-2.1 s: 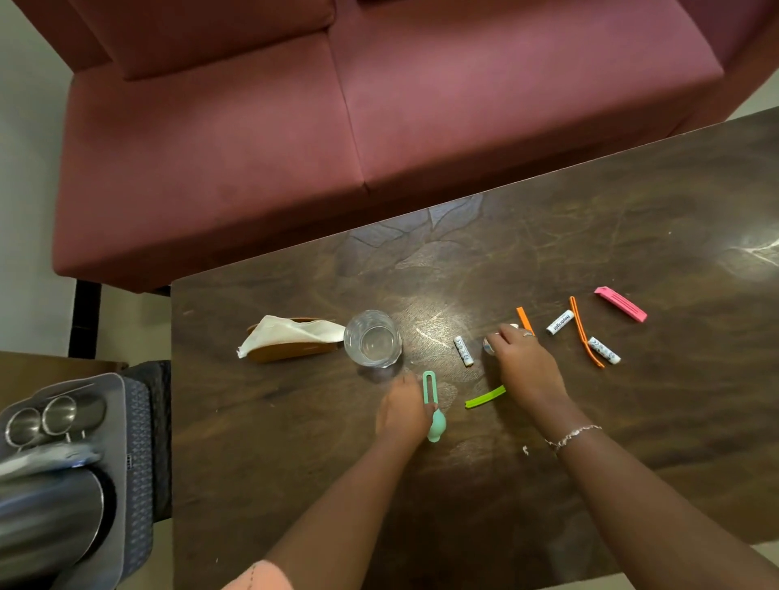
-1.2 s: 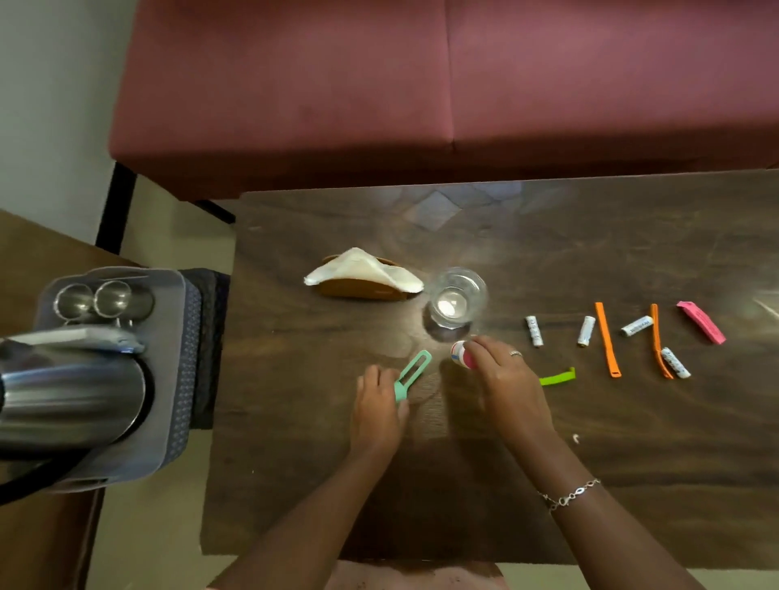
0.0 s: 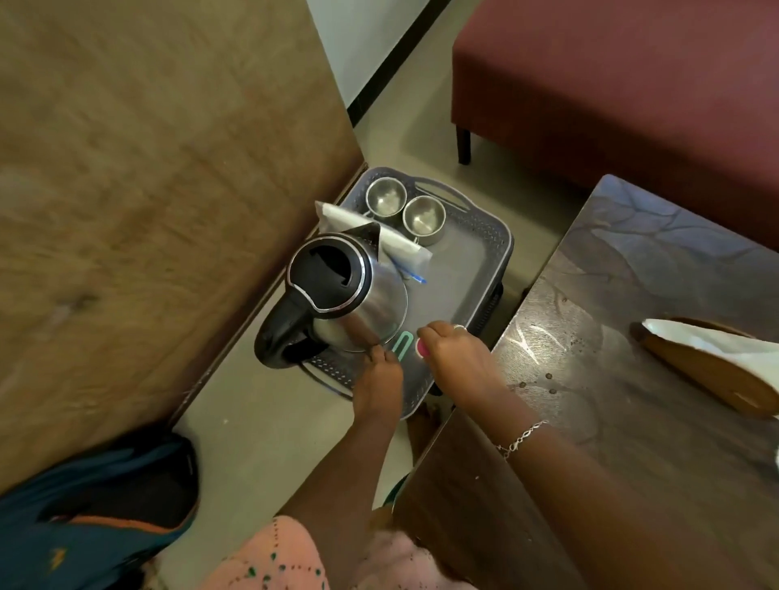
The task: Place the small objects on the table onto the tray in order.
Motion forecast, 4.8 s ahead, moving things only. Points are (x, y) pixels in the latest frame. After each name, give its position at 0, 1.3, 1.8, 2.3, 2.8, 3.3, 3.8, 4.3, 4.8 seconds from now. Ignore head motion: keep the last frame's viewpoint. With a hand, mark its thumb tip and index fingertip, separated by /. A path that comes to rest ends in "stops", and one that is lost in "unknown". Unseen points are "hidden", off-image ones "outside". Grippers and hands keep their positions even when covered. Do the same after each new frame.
small pink-capped bottle: (422, 348) (397, 392) stops
lime green bag clip: outside outside outside outside outside outside (771, 589) (594, 454) (432, 317)
pink bag clip: outside outside outside outside outside outside outside (698, 472) (525, 366)
left hand: (387, 366)/(384, 344) (521, 424)/(496, 380) (749, 589)/(763, 513) outside outside outside outside (579, 461)/(603, 392) (427, 322)/(433, 309)
right hand: (434, 352)/(424, 337) (530, 436)/(543, 382) outside outside outside outside outside (679, 488)/(696, 430) (519, 361)/(535, 343)

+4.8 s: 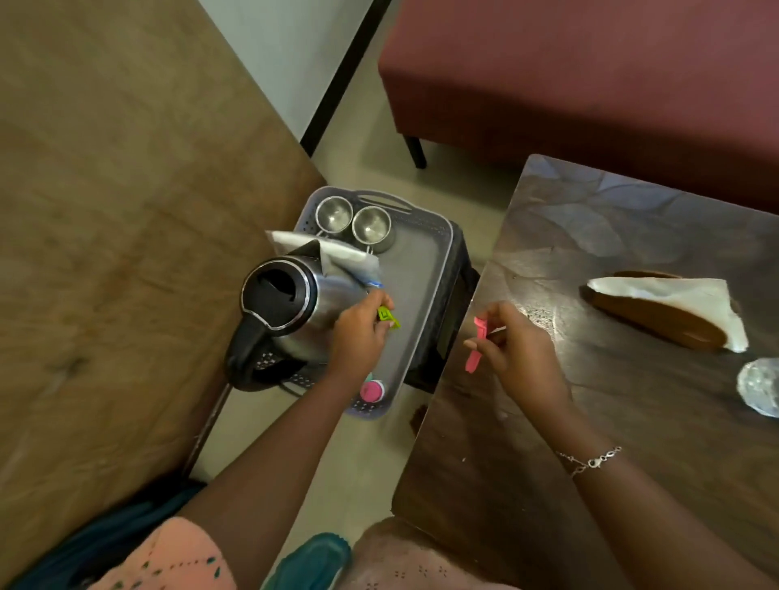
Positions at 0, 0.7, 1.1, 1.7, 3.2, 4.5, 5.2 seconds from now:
lime green bag clip: (387, 316) (403, 343) (398, 358) stops
pink bag clip: (476, 344) (447, 331) (426, 324) (397, 338) (394, 343) (392, 356) (392, 356)
left hand: (384, 321)/(386, 308) (378, 367)/(395, 349) (400, 323)/(404, 334) (389, 336)/(390, 333) (386, 340)/(387, 342) (391, 354)/(388, 343) (717, 488)/(706, 414)
right hand: (468, 340)/(479, 321) (455, 330)/(461, 328) (435, 336)/(440, 337) (421, 349)/(424, 343) (451, 362)/(454, 353) (466, 374)/(473, 350) (711, 488)/(752, 439)

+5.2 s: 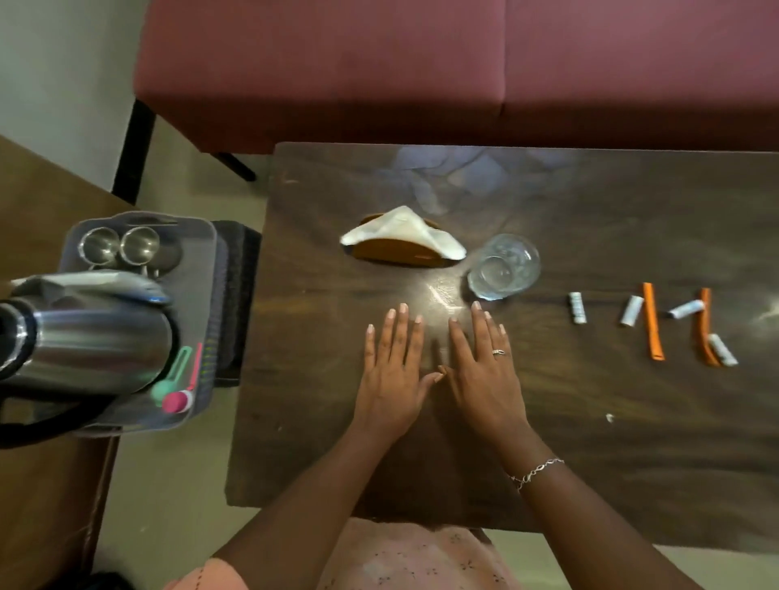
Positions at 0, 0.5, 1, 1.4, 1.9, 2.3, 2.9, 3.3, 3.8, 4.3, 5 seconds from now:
long orange bag clip: (652, 321) (652, 321) (652, 321) (649, 306) (667, 325) (611, 332) (262, 312) (200, 291) (224, 291) stops
long curved orange bag clip: (706, 327) (706, 327) (710, 310) (700, 314) (746, 333) (669, 333) (309, 313) (215, 302) (211, 290) (173, 269) (196, 277)
left hand: (437, 367)/(412, 313) (588, 367)/(570, 323) (668, 336)/(645, 338) (678, 342)/(641, 334) (669, 348)/(663, 351) (590, 375)/(586, 372) (245, 350)/(235, 351) (180, 325)/(185, 323) (196, 316)/(204, 316) (180, 298)/(177, 294) (182, 300)/(193, 297)
right hand: (446, 369)/(457, 320) (652, 363)/(662, 344) (708, 323)/(721, 331) (700, 328)/(700, 332) (732, 337)/(736, 342) (646, 340)/(657, 343) (299, 331)/(303, 319) (217, 315)/(215, 309) (220, 299)/(216, 290) (175, 285)/(175, 284) (212, 291)/(208, 295)

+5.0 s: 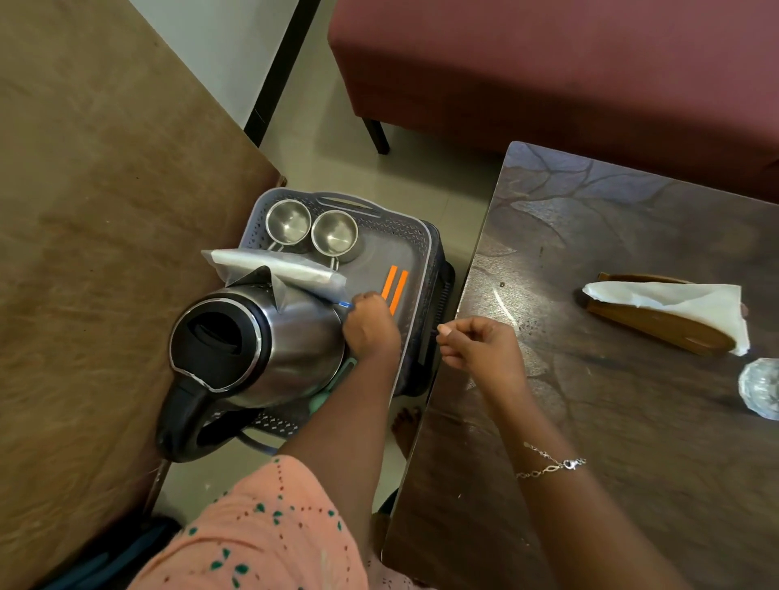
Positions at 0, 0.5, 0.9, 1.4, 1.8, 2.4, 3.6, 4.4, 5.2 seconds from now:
long curved orange bag clip: (388, 286) (400, 295) (397, 301) stops
white battery: outside outside outside outside outside hidden (414, 368) (359, 386) (379, 372)
white battery: outside outside outside outside outside hidden (479, 353) (351, 341) (372, 355)
left hand: (366, 308)/(371, 304) (373, 318)/(384, 312) (467, 363)/(463, 346) (721, 531)/(720, 471) outside outside (412, 372)/(408, 360) (361, 414)/(358, 389) (367, 320)/(373, 315)
right hand: (442, 327)/(440, 332) (465, 319)/(463, 325) (530, 366)/(542, 333) (778, 530)/outside outside outside (468, 357)/(463, 330) (362, 334)/(357, 330) (465, 340)/(461, 337)

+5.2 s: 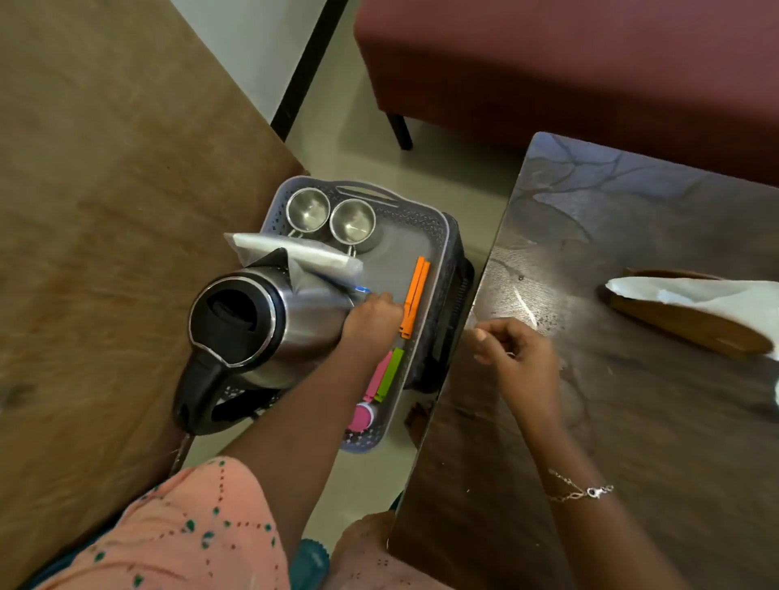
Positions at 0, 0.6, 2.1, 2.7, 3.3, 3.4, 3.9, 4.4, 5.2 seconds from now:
white battery: (390, 358) (407, 346) hidden hidden hidden hidden hidden hidden hidden
white battery: (384, 342) (405, 356) hidden hidden hidden hidden hidden hidden hidden
white battery: hidden hidden outside outside (440, 315) (411, 319) (397, 317) (382, 315) hidden
white battery: hidden hidden outside outside (647, 418) (615, 406) (564, 386) (426, 294) (373, 305)
left hand: (381, 310)/(388, 305) (512, 399)/(517, 363) outside outside (396, 330)/(417, 312) (370, 330)/(390, 314) (365, 354)/(375, 340) (384, 386)/(388, 346) (372, 367)/(370, 318)
right hand: (479, 330)/(475, 327) (589, 416)/(595, 394) outside outside (638, 429)/(639, 409) (610, 419)/(609, 399) (556, 395)/(556, 378) (432, 298)/(427, 286) (391, 305)/(381, 296)

